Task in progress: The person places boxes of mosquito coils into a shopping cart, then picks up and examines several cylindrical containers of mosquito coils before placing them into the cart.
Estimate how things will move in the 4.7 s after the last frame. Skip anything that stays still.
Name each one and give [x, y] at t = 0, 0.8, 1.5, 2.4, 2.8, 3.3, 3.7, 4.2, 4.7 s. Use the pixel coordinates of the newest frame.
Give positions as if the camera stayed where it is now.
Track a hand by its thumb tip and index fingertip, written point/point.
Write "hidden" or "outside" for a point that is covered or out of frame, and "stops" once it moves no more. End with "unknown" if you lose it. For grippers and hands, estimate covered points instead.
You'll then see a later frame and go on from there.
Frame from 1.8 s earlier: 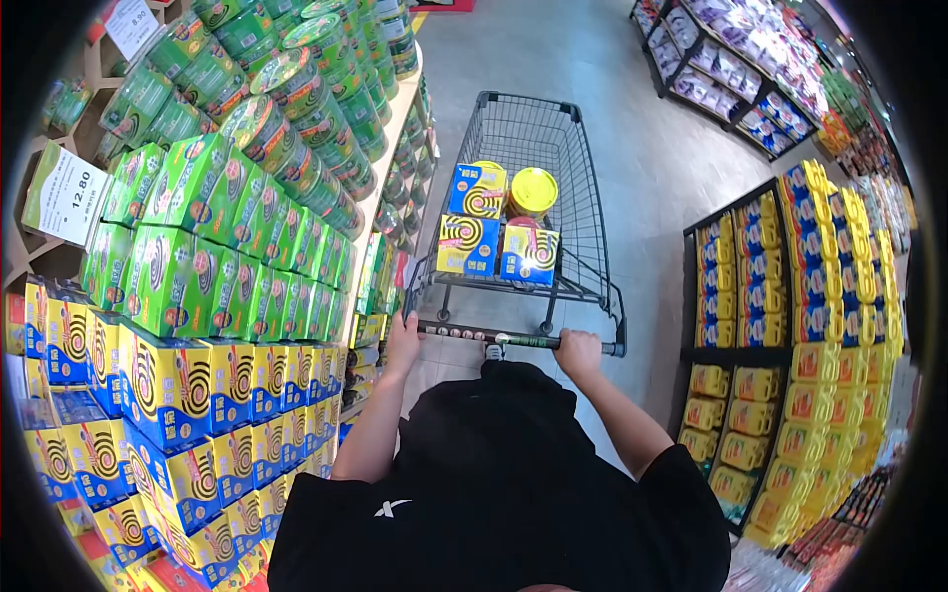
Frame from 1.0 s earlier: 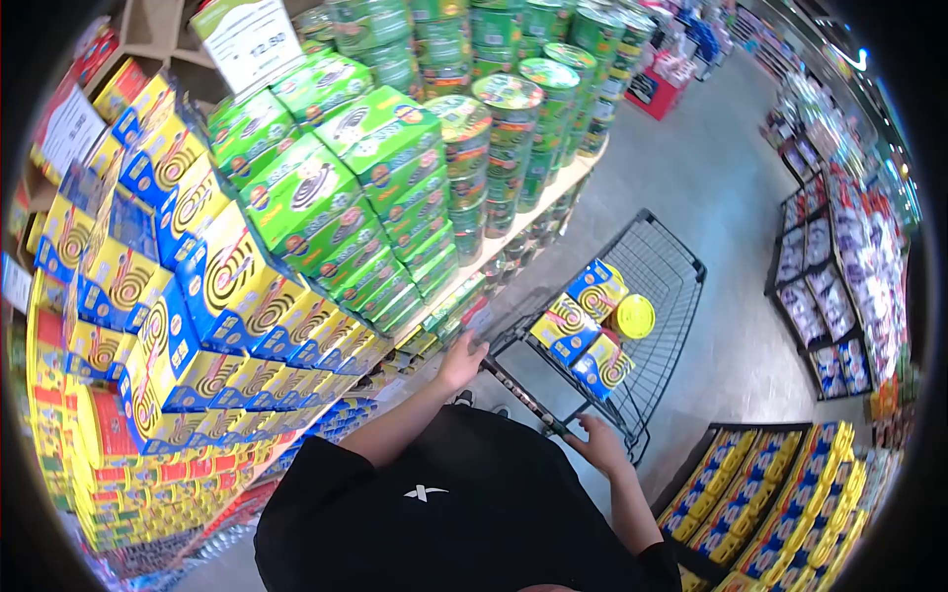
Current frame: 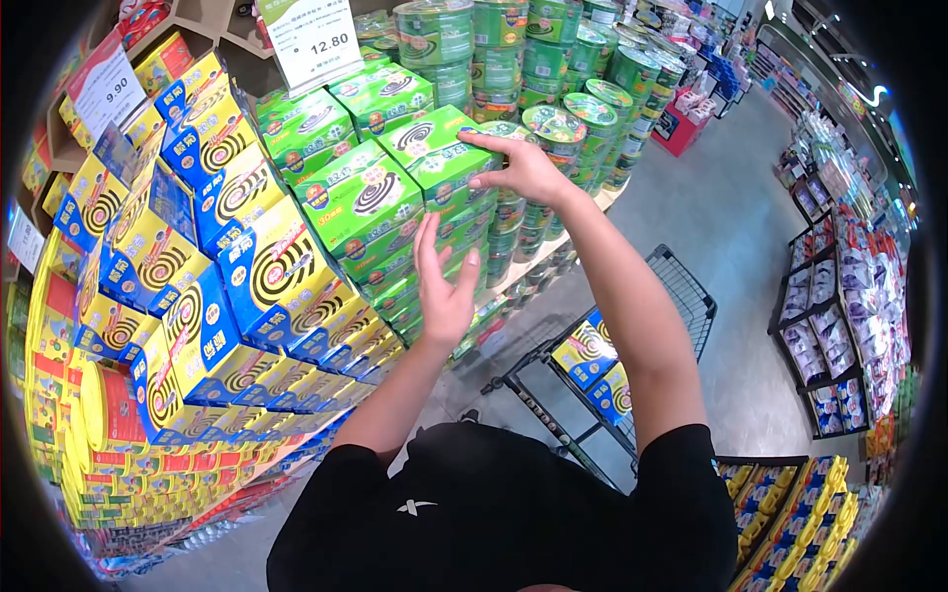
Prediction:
green mosquito coil box: [440, 152] [504, 250] [629, 377] [653, 355] [643, 352] [638, 354] [650, 348] stops
green mosquito coil box: [360, 201] [360, 201] [360, 201] [360, 201] [360, 201] [360, 201] [360, 201] [364, 202] [389, 231]
left hand: [471, 253]/[433, 216] [463, 282]/[473, 265] [579, 384]/[574, 344] [513, 350]/[500, 337] [516, 350]/[502, 338] [508, 352]/[496, 337] [442, 311]/[408, 285] [414, 313]/[374, 284] [382, 309]/[391, 288]
right hand: [475, 186]/[464, 136] [542, 312]/[544, 266] [657, 399]/[657, 380] [666, 368]/[664, 364] [656, 364]/[658, 360] [650, 368]/[652, 369] [647, 298]/[663, 289] [405, 234]/[390, 159] [426, 250]/[406, 199]

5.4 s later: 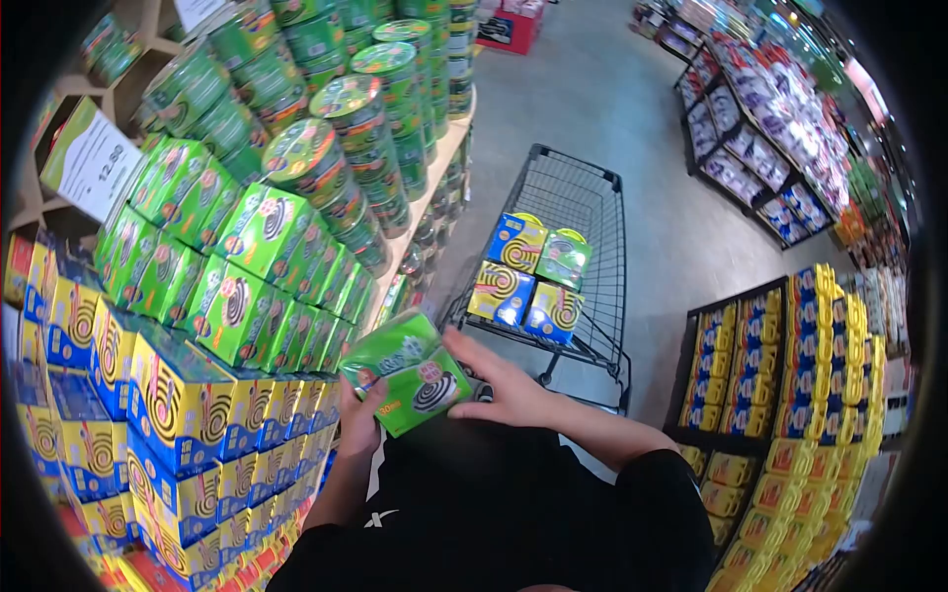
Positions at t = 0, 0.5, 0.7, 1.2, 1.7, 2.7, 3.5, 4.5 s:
green mosquito coil box: [406, 373] [472, 368] [477, 373] [487, 372] [583, 286] [565, 203] [521, 252] [618, 290]
left hand: [384, 383]/[358, 349] [460, 371]/[434, 326] [465, 372]/[443, 325] [475, 360]/[455, 315] [470, 317]/[450, 295] [473, 317]/[450, 295] [475, 311]/[451, 293] [449, 333]/[440, 320]
right hand: [455, 410]/[447, 340] [499, 386]/[508, 340] [503, 389]/[512, 348] [507, 380]/[517, 352] [608, 274]/[602, 268] [578, 188]/[573, 191] [537, 235]/[549, 231] [522, 361]/[531, 352]

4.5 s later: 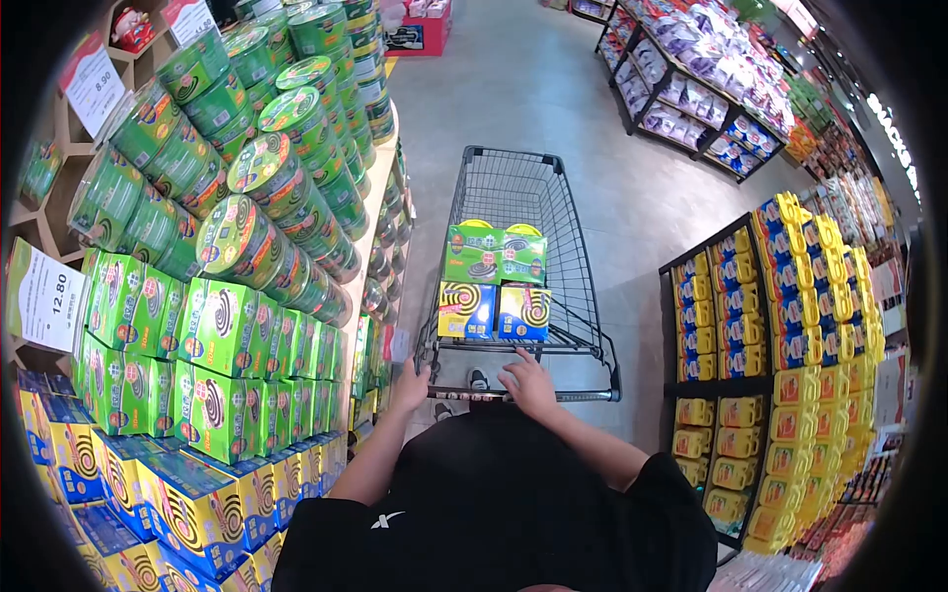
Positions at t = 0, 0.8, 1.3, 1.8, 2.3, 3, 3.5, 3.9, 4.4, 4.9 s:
black wire shopping cart: [512, 255] [531, 259] [554, 253] [565, 251] [565, 268] [553, 264] [538, 237] [528, 220] [535, 205] [517, 187]
left hand: [425, 365]/[413, 354] [480, 383]/[463, 361] [443, 397]/[434, 382] [427, 388]/[421, 376] [434, 353]/[418, 342] [457, 271]/[427, 271] [456, 265]/[432, 246] [453, 262]/[436, 237] [442, 243]/[431, 218] [436, 228]/[415, 209]
right hand: [502, 379]/[508, 367] [559, 375]/[566, 379] [580, 371]/[599, 377] [620, 366]/[637, 362] [662, 367]/[677, 356] [687, 295]/[692, 286] [675, 251]/[681, 236] [663, 226]/[671, 212] [659, 226]/[667, 216] [459, 121]/[459, 99]

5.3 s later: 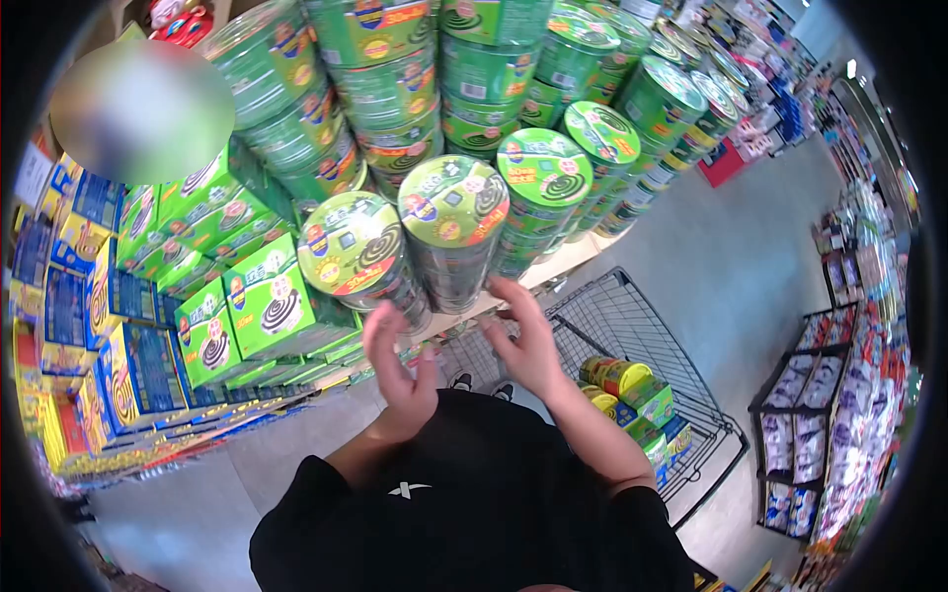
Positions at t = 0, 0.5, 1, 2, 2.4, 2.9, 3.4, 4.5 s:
olive-lidded round mosquito coil tub: [353, 247] [353, 247] [365, 281] [440, 369] [527, 365] [602, 335] [592, 338] [600, 336]
left hand: [428, 349]/[396, 310] [379, 320]/[331, 295] [396, 371]/[349, 335] [371, 371]/[385, 336] [516, 357]/[506, 326] [551, 332]/[543, 315] [499, 352]/[490, 343] [511, 348]/[506, 325]
right hand: [485, 323]/[496, 281] [398, 331]/[415, 260] [409, 361]/[429, 285] [493, 373]/[489, 331] [572, 362]/[564, 344] [617, 342]/[612, 340] [602, 341]/[595, 343] [603, 326]/[604, 327]

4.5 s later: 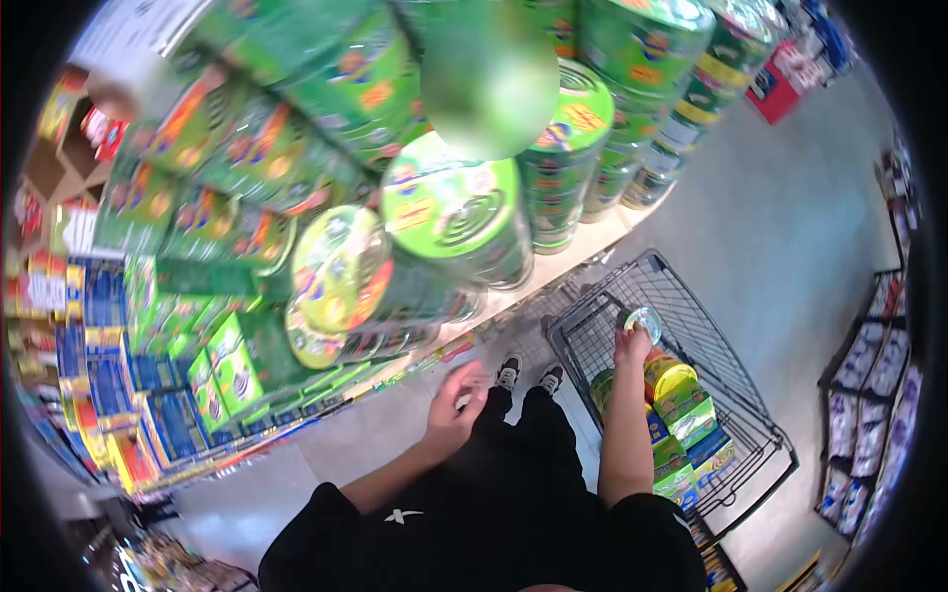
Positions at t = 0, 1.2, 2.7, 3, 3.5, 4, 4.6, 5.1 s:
olive-lidded round mosquito coil tub: [347, 271] [370, 408] [650, 332] [650, 331] [650, 332] [653, 342] stops
bright green round mosquito coil tub: [452, 200] [452, 200] [452, 200] [452, 200] [452, 200] [452, 200] [452, 224] [554, 355]
left hand: [478, 392]/[473, 365] [321, 405]/[326, 344] [494, 398]/[496, 375] [497, 405]/[500, 383] [503, 409]/[504, 389] [405, 302]/[362, 255] [392, 233]/[401, 197] [508, 368]/[505, 309]
right hand: [636, 322]/[640, 321] [430, 476]/[471, 400] [657, 344]/[646, 335] [654, 346]/[644, 336] [653, 344]/[648, 339] [625, 285]/[618, 272] [490, 265]/[541, 223] [572, 402]/[612, 356]

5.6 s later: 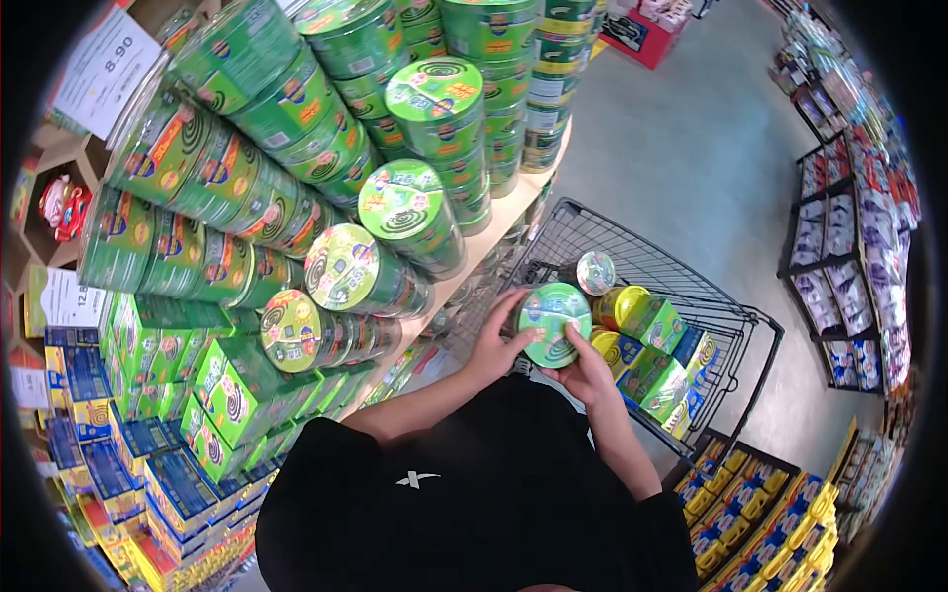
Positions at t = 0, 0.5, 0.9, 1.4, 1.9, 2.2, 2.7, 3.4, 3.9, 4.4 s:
bright green round mosquito coil tub: [551, 326] [576, 328] [634, 278] [612, 266] [605, 269] [607, 270] [626, 262] stops
bright green round mosquito coil tub: [436, 98] [436, 98] [436, 98] [436, 98] [436, 98] [436, 98] [436, 98] [432, 97] [559, 202] [596, 281]
left hand: [534, 333]/[522, 293] [550, 337]/[542, 298] [519, 331]/[512, 302] [485, 332]/[474, 309] [477, 337]/[460, 314] [479, 337]/[463, 312] [439, 147]/[404, 126] [402, 97]/[400, 88] [492, 191]/[504, 180] [560, 267]/[554, 239]
right hand: [571, 327]/[555, 324] [595, 335]/[579, 332] [645, 292]/[630, 289] [621, 272]/[613, 273] [612, 276]/[609, 277] [612, 277]/[604, 278] [581, 151]/[570, 152] [460, 90]/[489, 84] [603, 215]/[606, 188] [634, 295]/[637, 268]

